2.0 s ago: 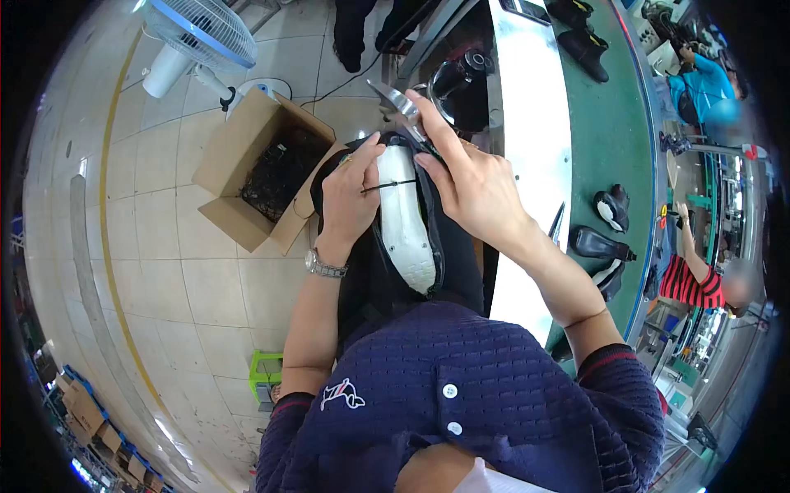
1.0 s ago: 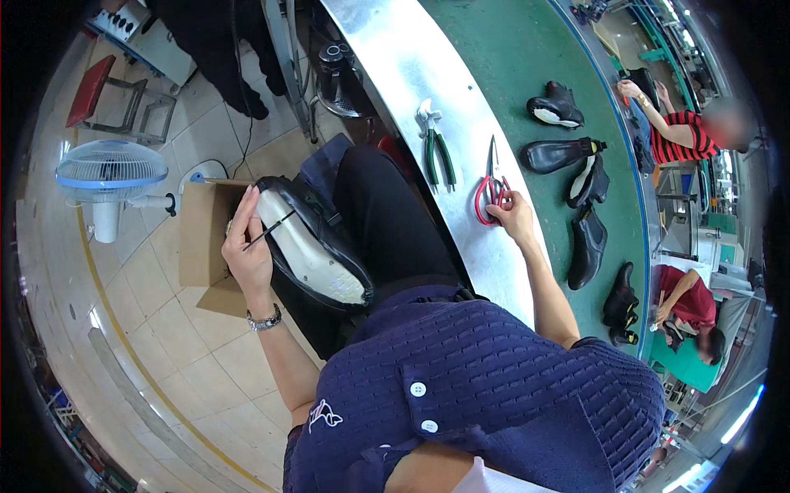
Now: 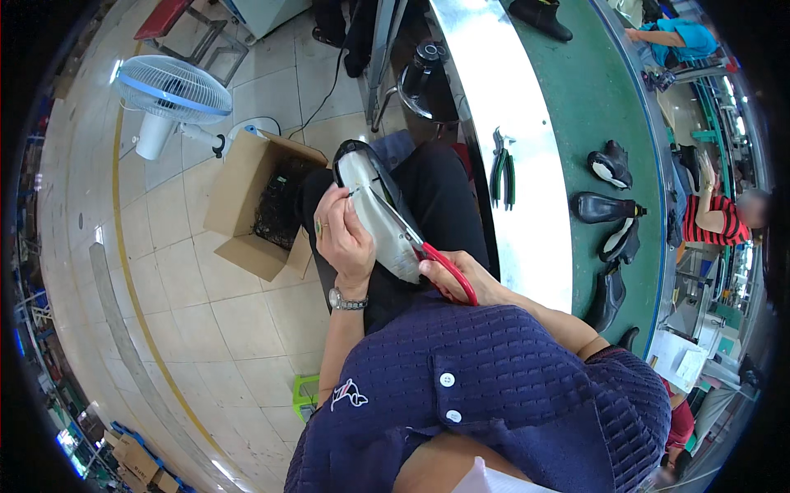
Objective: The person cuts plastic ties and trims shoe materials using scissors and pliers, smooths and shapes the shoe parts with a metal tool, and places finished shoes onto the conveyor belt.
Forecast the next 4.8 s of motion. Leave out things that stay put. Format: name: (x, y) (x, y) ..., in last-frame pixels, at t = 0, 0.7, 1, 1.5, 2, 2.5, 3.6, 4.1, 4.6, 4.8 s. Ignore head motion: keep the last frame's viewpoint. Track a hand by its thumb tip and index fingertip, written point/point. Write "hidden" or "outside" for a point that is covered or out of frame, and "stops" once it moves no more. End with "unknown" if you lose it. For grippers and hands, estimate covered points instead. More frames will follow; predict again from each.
green-handled lasting pliers: (502, 166) (502, 166) (502, 166) (509, 156) (474, 149) (459, 132) (450, 118) (441, 122) (437, 108) (428, 115)
red-handled scissors: (427, 253) (543, 215) stops
black ankle boot with white insole: (380, 212) (389, 208) (412, 169) (417, 135) (409, 138) (407, 140) (405, 141) (409, 137) stops
left hand: (347, 200)/(346, 197) (322, 194)/(292, 161) (445, 172)/(440, 138) (428, 99)/(410, 107) (426, 165)/(400, 96) (423, 162)/(418, 119) (426, 158)/(420, 120) (427, 154)/(421, 127) (398, 158)/(394, 120) (399, 157)/(399, 125)
right hand: (418, 263)/(429, 284) (535, 227)/(553, 223) (521, 189)/(535, 183) (502, 151)/(497, 154) (457, 148)/(444, 119) (477, 152)/(461, 115) (456, 130)/(451, 93) (453, 140)/(445, 103) (442, 142)/(431, 93) (444, 140)/(429, 93)

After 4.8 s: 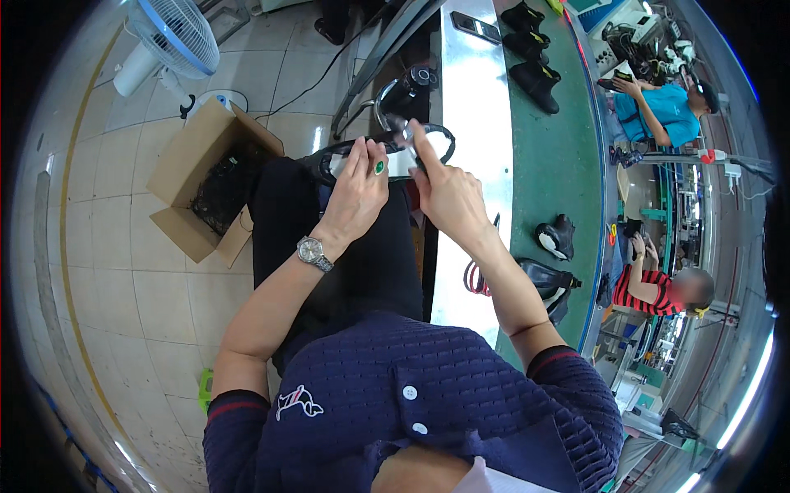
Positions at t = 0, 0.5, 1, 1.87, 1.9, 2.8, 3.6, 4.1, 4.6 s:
green-handled lasting pliers: (413, 145) (396, 148) (381, 150) (327, 224) (325, 225) (329, 153) (321, 155) (326, 197) (359, 243)
black ankle boot with white insole: (388, 158) (387, 158) (385, 159) (323, 219) (323, 221) (335, 221) (332, 220) (332, 219) (339, 214)
left hand: (369, 177)/(381, 146) (376, 185)/(372, 140) (351, 186)/(353, 138) (293, 236)/(293, 226) (296, 239)/(294, 227) (321, 198)/(322, 171) (319, 204)/(315, 172) (328, 225)/(313, 176) (286, 226)/(320, 204)
right hand: (419, 173)/(421, 123) (406, 179)/(407, 131) (385, 177)/(394, 133) (359, 244)/(326, 209) (356, 242)/(322, 209) (350, 185)/(308, 141) (342, 177)/(306, 131) (353, 217)/(318, 177) (384, 248)/(316, 252)

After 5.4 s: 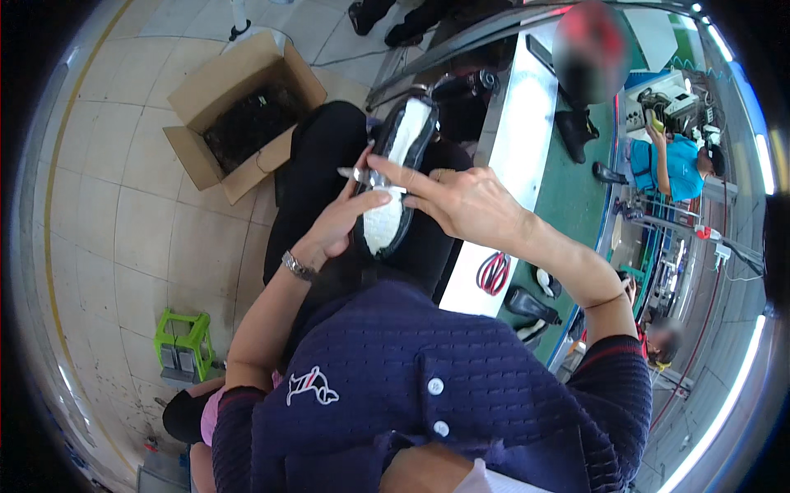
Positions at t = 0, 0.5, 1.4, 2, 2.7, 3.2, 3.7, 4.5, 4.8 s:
green-handled lasting pliers: (385, 182) (431, 207) (372, 201) (354, 240) (390, 189) (407, 105) (501, 203) (492, 234) (492, 234)
black ankle boot with white insole: (395, 173) (394, 176) (396, 174) (395, 172) (388, 179) (384, 183) (396, 176) (414, 228) (415, 234)
left hand: (385, 194)/(371, 153) (348, 177)/(374, 157) (383, 215)/(384, 190) (388, 253)/(369, 166) (380, 262)/(374, 187) (402, 171)/(388, 153) (403, 222)/(393, 149) (404, 214)/(399, 179) (429, 205)/(415, 204)
right hand: (413, 203)/(379, 157) (454, 220)/(392, 207) (419, 217)/(374, 178) (402, 243)/(352, 225) (413, 218)/(383, 172) (417, 138)/(404, 83) (484, 213)/(501, 185) (441, 242)/(437, 197) (424, 251)/(423, 198)

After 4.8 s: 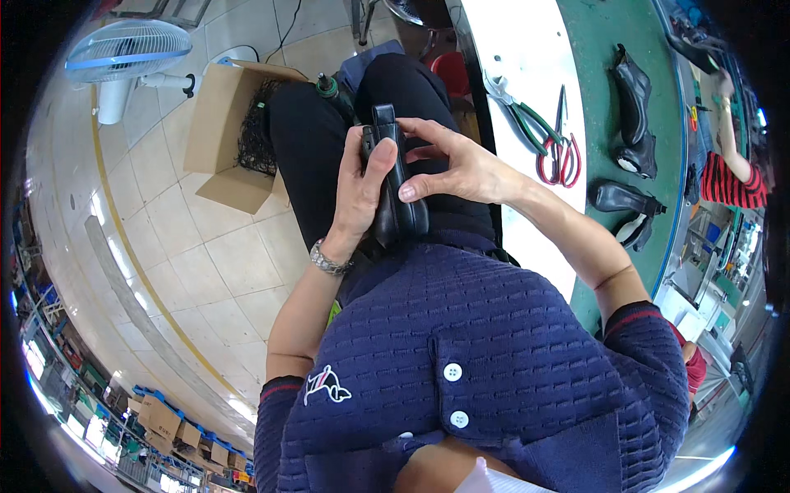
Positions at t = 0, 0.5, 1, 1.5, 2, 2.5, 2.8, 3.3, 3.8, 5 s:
green-handled lasting pliers: (523, 115) (523, 115) (523, 115) (523, 115) (523, 115) (523, 115) (523, 115) (523, 115) (523, 115) (484, 174)
black ankle boot with white insole: (396, 176) (396, 169) (392, 177) (385, 171) (382, 228) (385, 223) (388, 217) (397, 186) (396, 183) (395, 179)
left hand: (385, 142)/(386, 141) (381, 131)/(383, 136) (370, 140)/(381, 138) (322, 150)/(353, 128) (379, 236)/(368, 205) (395, 231)/(375, 216) (401, 224)/(378, 208) (429, 244)/(366, 175) (433, 250)/(367, 172) (381, 137)/(378, 151)
right hand: (402, 198)/(397, 126) (385, 141)/(395, 116) (396, 201)/(375, 122) (353, 190)/(351, 83) (322, 208)/(312, 192) (319, 199)/(322, 186) (319, 189)/(314, 175) (408, 63)/(381, 48) (410, 158)/(390, 119) (484, 198)/(466, 172)

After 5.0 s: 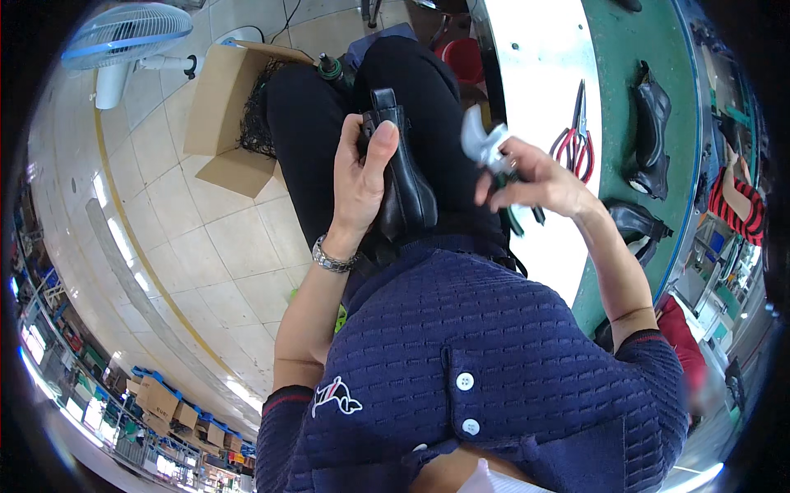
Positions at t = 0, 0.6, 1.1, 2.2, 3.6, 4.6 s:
green-handled lasting pliers: (500, 170) (473, 222) (472, 220) (548, 108) (559, 109) (559, 109)
black ankle boot with white insole: (402, 170) (405, 180) (402, 183) (389, 150) (387, 167) (437, 138)
left hand: (389, 124)/(385, 138) (400, 138)/(393, 148) (396, 143)/(391, 153) (364, 100)/(367, 122) (417, 221)/(374, 169) (352, 149)/(397, 124)
right hand: (497, 196)/(480, 166) (443, 209)/(481, 249) (443, 206)/(482, 247) (534, 112)/(544, 117) (383, 186)/(376, 139) (468, 258)/(493, 218)

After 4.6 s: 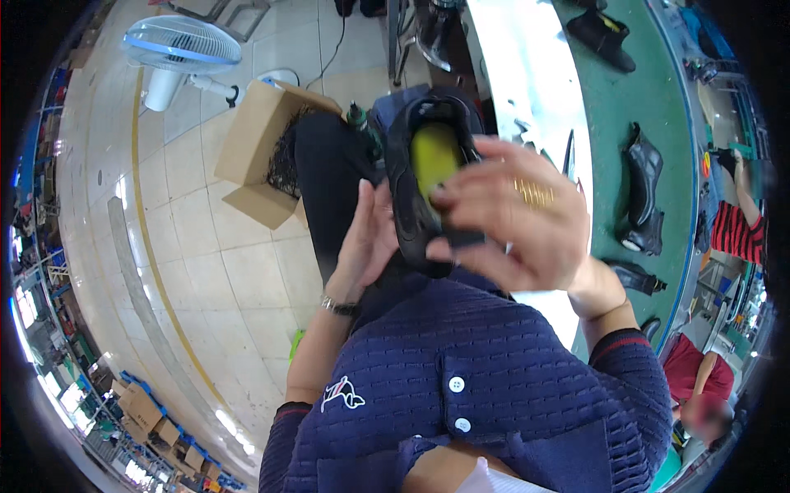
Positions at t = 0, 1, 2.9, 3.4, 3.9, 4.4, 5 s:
green-handled lasting pliers: (523, 133) (523, 133) (523, 133) (523, 133) (535, 148) (381, 79) (310, 69)
black ankle boot with white insole: (432, 179) (452, 146) (632, 118) stops
black ankle boot with white insole: (601, 38) (601, 38) (598, 70) (394, 149) (334, 181) (362, 147) (342, 135)
left hand: (362, 183)/(401, 168) (437, 143)/(445, 137) (476, 154)/(471, 64) (400, 221)/(359, 137) (316, 173)/(319, 166) (343, 127)/(329, 114) (330, 102)/(327, 87)
right hand: (440, 250)/(456, 214) (495, 91)/(494, 51) (605, 32)/(607, 55) (512, 115)/(520, 95) (526, 166)/(526, 157) (434, 135)/(425, 102) (391, 124)/(384, 84)

